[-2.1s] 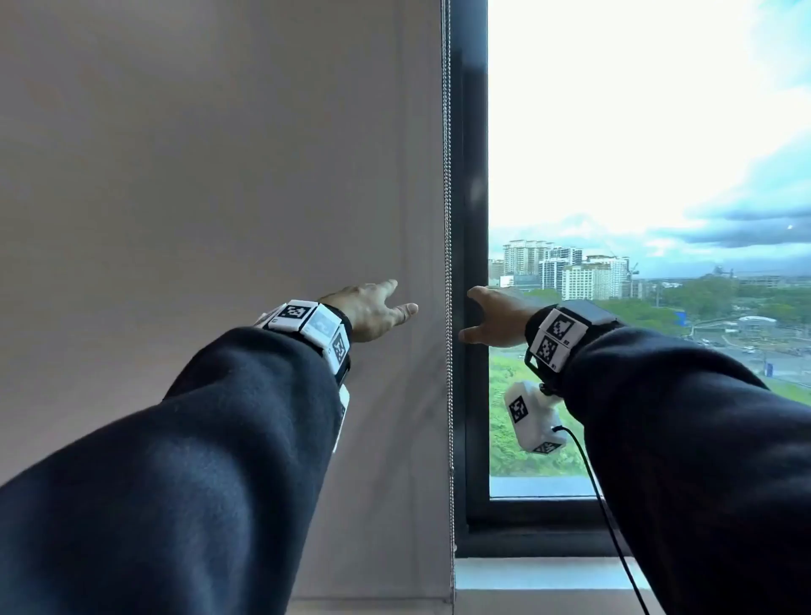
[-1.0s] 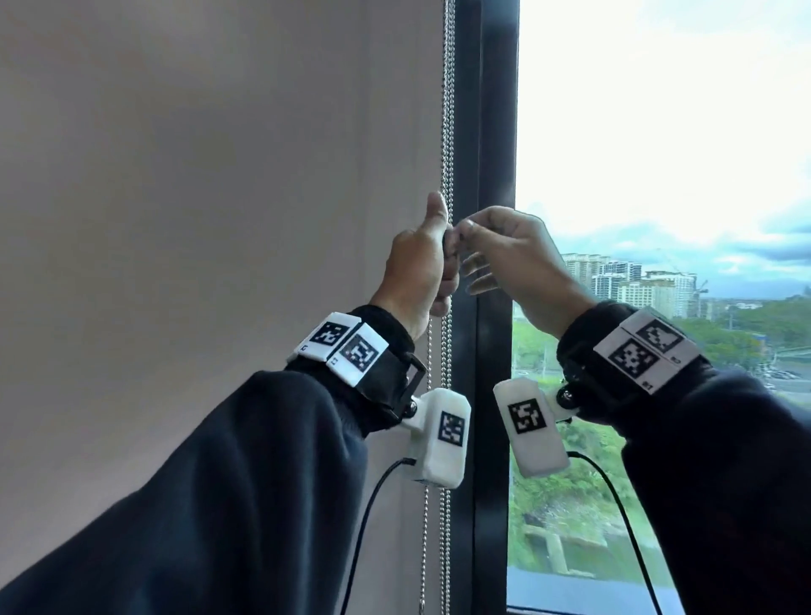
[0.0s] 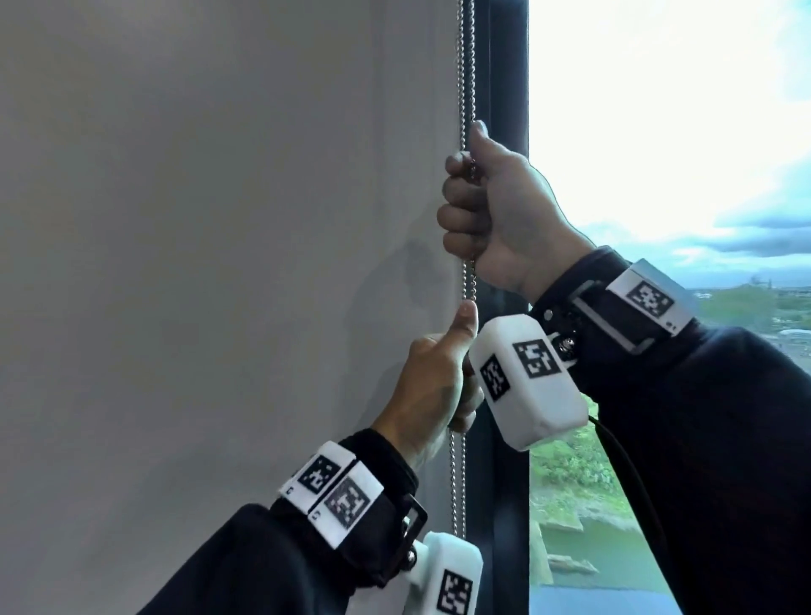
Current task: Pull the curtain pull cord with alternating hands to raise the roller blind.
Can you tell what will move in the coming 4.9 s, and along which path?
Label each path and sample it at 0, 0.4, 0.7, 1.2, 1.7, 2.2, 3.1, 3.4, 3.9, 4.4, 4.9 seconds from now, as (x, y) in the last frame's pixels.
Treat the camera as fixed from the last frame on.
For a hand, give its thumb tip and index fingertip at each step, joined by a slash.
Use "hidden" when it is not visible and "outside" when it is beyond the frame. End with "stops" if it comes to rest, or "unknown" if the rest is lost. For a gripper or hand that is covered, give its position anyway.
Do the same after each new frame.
metal bead pull cord: (469, 273) (479, 262) (487, 258) (468, 298) (473, 258) (471, 275) (476, 282) (482, 297) (455, 301) (491, 264) (505, 284)
gray roller blind: (228, 285) (219, 272) (222, 261) (226, 261) (220, 275) (224, 270) (241, 228) (236, 210) (216, 193) (238, 159) (258, 153)
left hand: (487, 292)/(490, 351) (438, 221)/(484, 259) (440, 157)/(504, 208) (477, 161)/(470, 223) (501, 225)/(461, 289) (437, 250)/(498, 305) (471, 160)/(455, 231) (497, 255)/(476, 320) (451, 290)/(474, 331) (482, 100)/(529, 152) (508, 108)/(495, 177)
right hand: (472, 124)/(461, 173) (502, 119)/(504, 188) (511, 151)/(489, 210) (464, 313)/(480, 370) (552, 97)/(462, 169) (496, 114)/(500, 193) (570, 250)/(514, 298) (538, 129)/(462, 193) (470, 139)/(478, 207) (497, 258)/(515, 323) (561, 273)/(514, 358)

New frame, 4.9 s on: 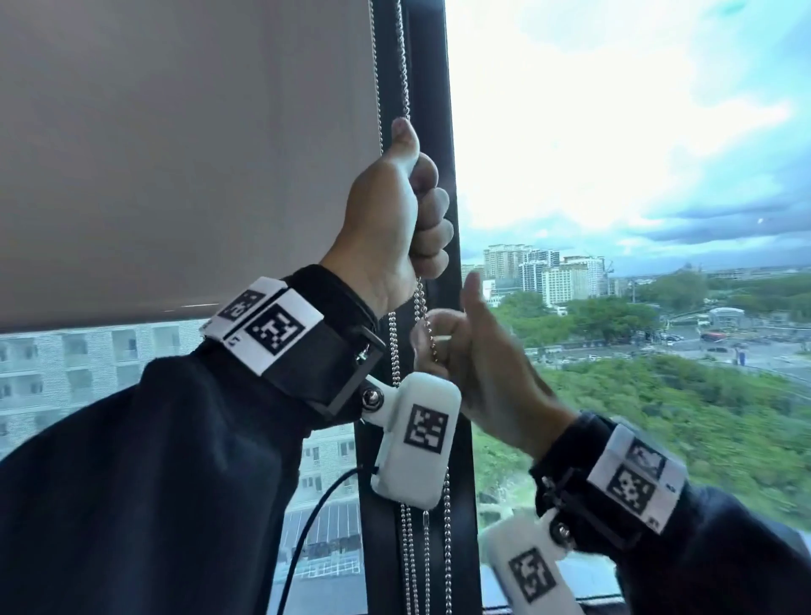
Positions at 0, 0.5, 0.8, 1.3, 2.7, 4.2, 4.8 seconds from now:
metal bead pull cord: (418, 285) (392, 280) (386, 278) (392, 273) (400, 258) (400, 274) (380, 248)
gray roller blind: (190, 158) (144, 138) (135, 124) (119, 96) (105, 36) outside hidden
left hand: (407, 121)/(398, 186) (388, 188)/(394, 265) (395, 268)/(373, 317) (341, 226)/(384, 263) (412, 250)/(407, 313) (390, 114)/(392, 175) (399, 238)/(386, 298)
right hand: (467, 273)/(430, 354) (437, 109)/(371, 177) (390, 126)/(393, 185) (410, 191)/(403, 257) (418, 95)/(364, 167) (450, 232)/(414, 303) (373, 105)/(358, 153)

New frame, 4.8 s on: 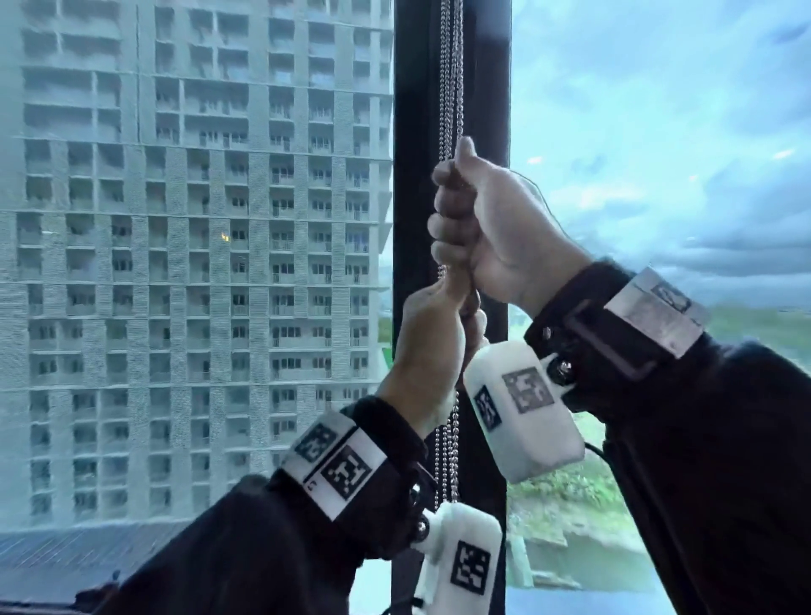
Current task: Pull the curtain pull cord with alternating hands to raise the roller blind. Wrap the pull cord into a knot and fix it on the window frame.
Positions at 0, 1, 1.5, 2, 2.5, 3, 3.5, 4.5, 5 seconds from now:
metal bead pull cord: (454, 266) (479, 190) (466, 165) (465, 155) (459, 150) (441, 188) (445, 189) (505, 151) (480, 165)
left hand: (471, 258)/(458, 313) (490, 82)/(520, 105) (472, 92)/(488, 118) (474, 143)/(473, 178) (474, 142)/(486, 191) (442, 165)/(470, 190) (450, 190)/(471, 213) (501, 141)/(527, 120) (493, 118)/(488, 139)
right hand: (458, 138)/(443, 180) (478, 199)/(480, 253) (546, 62)/(499, 117) (453, 79)/(428, 103) (455, 93)/(446, 133) (439, 172)/(447, 184) (435, 144)/(433, 180) (495, 181)/(498, 212) (476, 165)/(443, 220)

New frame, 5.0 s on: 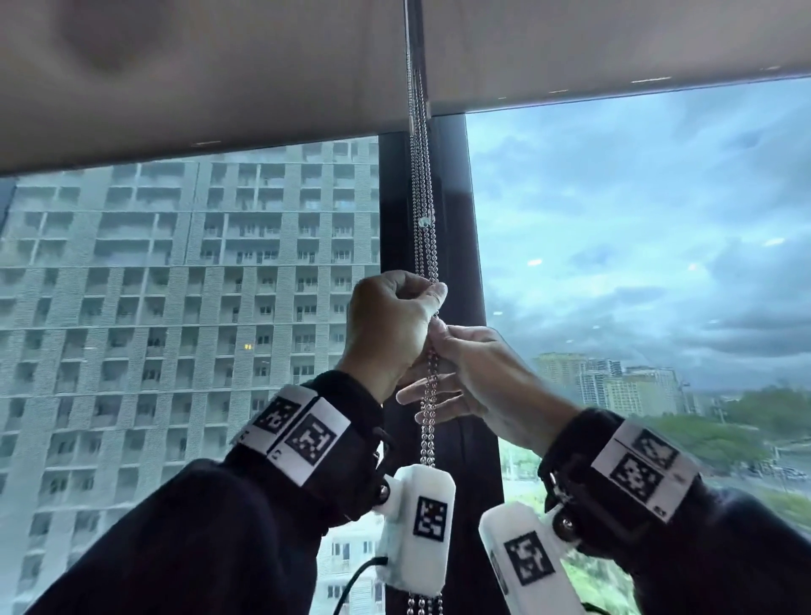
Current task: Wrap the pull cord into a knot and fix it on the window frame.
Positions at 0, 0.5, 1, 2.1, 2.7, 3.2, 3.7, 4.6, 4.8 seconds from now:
metal bead pull cord: (432, 317) (425, 314) (435, 304) (431, 342) (444, 271) (429, 290) (430, 292) (427, 282) (428, 290)
left hand: (439, 280)/(438, 295) (396, 288)/(414, 304) (425, 287)/(444, 316) (478, 387)/(445, 366) (431, 256)/(413, 283) (409, 288)/(397, 276) (433, 267)/(434, 272) (401, 213)/(366, 245) (383, 199)/(329, 234)
right hand: (427, 319)/(405, 363) (437, 326)/(437, 316) (441, 298)/(432, 298) (434, 372)/(455, 409) (457, 277)/(438, 307) (437, 265)/(446, 288) (433, 242)/(409, 278) (441, 249)/(456, 297) (445, 257)/(457, 306)

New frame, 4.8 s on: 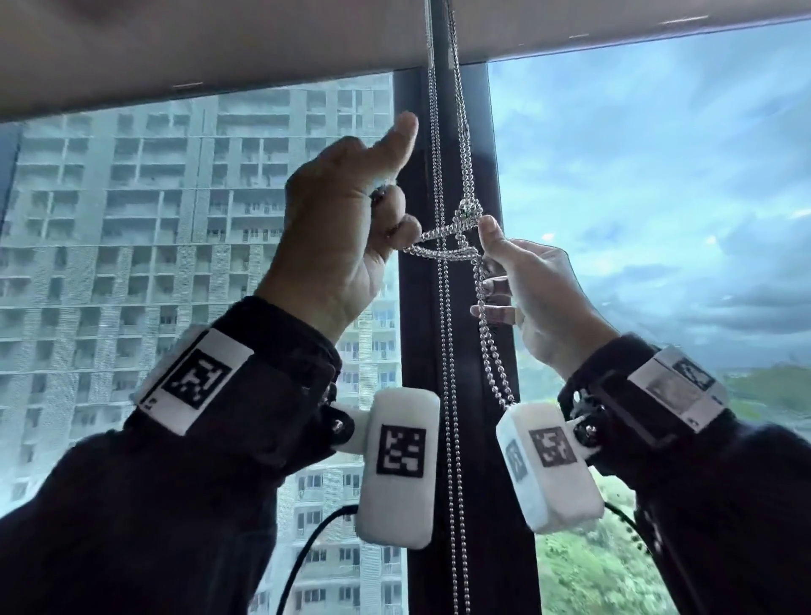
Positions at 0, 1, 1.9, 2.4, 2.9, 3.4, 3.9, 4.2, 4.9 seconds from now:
metal bead pull cord: (464, 247) (456, 270) (458, 322) (461, 332) (459, 350) (451, 347) (467, 326) (471, 348) (447, 361)
left hand: (418, 140)/(359, 180) (427, 253)/(401, 285) (381, 370)/(356, 393) (446, 287)/(455, 321) (460, 363)/(458, 386) (421, 381)/(413, 413) (369, 270)/(358, 315) (366, 354)/(335, 380) (447, 394)/(446, 372)
right hand: (479, 213)/(493, 267) (459, 229)/(465, 269) (464, 284)/(476, 321) (458, 293)/(452, 323) (445, 313)/(459, 349) (455, 296)/(453, 310) (486, 297)/(478, 320) (502, 305)/(498, 322) (453, 318)/(438, 332)

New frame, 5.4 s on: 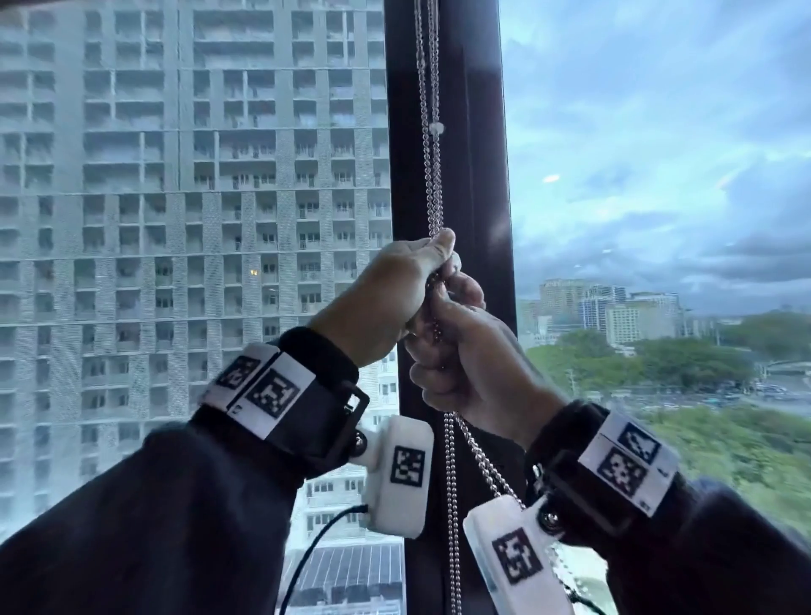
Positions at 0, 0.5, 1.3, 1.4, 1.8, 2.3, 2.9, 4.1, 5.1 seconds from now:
metal bead pull cord: (437, 292) (440, 311) (450, 311) (458, 282) (453, 255) (446, 269) (447, 253) (455, 256) (485, 250)
left hand: (448, 233)/(447, 280) (447, 277)/(450, 317) (423, 260)/(423, 312) (439, 257)/(435, 312) (450, 259)/(448, 270) (440, 211)/(423, 250) (438, 280)/(459, 275) (430, 232)/(416, 245) (423, 320)/(388, 363)
right hand: (434, 278)/(433, 328) (419, 317)/(436, 338) (498, 282)/(507, 317) (498, 256)/(489, 275) (450, 223)/(441, 242) (452, 215)/(451, 244) (476, 236)/(474, 263) (478, 259)/(490, 288) (497, 233)/(502, 228)

